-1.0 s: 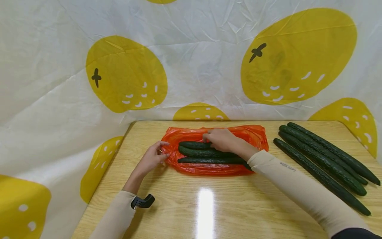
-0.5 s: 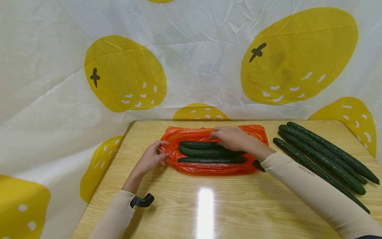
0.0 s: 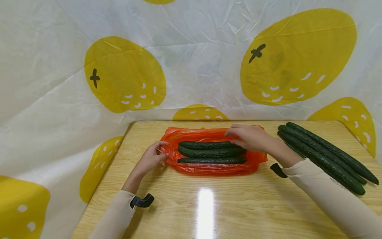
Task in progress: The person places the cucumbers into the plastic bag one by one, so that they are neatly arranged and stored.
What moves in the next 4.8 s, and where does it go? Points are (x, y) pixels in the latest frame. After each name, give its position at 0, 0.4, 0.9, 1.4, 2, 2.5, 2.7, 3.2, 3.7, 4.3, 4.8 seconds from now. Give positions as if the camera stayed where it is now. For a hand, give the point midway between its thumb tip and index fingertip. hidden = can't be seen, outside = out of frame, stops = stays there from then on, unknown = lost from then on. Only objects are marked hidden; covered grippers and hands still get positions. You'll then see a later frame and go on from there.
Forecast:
right hand: (233, 142) (249, 141) (266, 143) (285, 144) (296, 152) (299, 156) (300, 156) (302, 157) (297, 160) (295, 160) (297, 156)

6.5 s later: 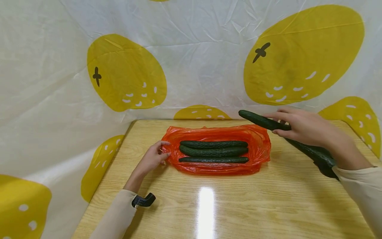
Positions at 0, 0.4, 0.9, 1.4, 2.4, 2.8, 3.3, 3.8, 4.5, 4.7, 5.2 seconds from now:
dark green cucumber: (284, 131) (268, 128) (251, 126) (231, 126) (216, 135) (215, 139) (214, 141) (214, 138) stops
right hand: (273, 126) (258, 126) (244, 126) (227, 127) (208, 135) (207, 139) (205, 139) (204, 138) (206, 137) (209, 138) (217, 141)

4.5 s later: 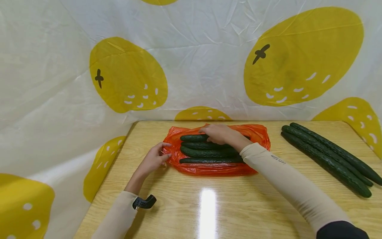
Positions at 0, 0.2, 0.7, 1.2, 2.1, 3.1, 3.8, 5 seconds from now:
right hand: (206, 138) (209, 139) (217, 142) (238, 145) (279, 141) (319, 143) (319, 146) (311, 151)

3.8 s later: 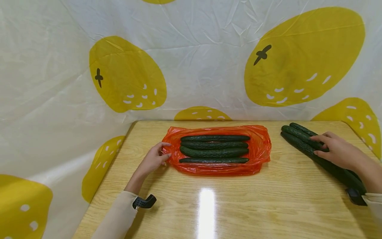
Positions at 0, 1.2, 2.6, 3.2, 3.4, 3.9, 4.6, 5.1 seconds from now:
thick cucumber with pointed tip: (326, 163) (324, 164) (316, 166) (310, 157) (306, 152) (302, 147) (285, 142) (272, 141)
right hand: (318, 146) (311, 152) (307, 155) (302, 148) (298, 146) (294, 139) (277, 139) (265, 140)

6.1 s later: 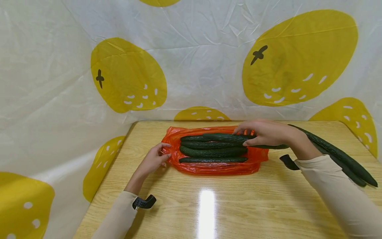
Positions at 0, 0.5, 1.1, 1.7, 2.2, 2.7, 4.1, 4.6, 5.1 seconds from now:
thick cucumber with pointed tip: (246, 141) (230, 142) (216, 147) (213, 151) stops
right hand: (241, 141) (229, 143) (215, 147) (211, 151) (211, 154) (213, 153) (265, 141) (286, 138) (302, 138)

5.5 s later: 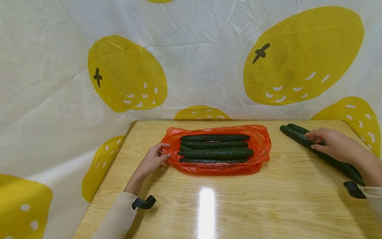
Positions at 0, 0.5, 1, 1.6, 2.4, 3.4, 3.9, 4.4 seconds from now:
long dark green cucumber: (324, 154) (324, 154) (324, 154) (322, 154) (318, 156) (314, 154) (310, 146) (306, 139)
right hand: (313, 142) (317, 143) (318, 144) (318, 143) (309, 148) (306, 149) (303, 142) (297, 134)

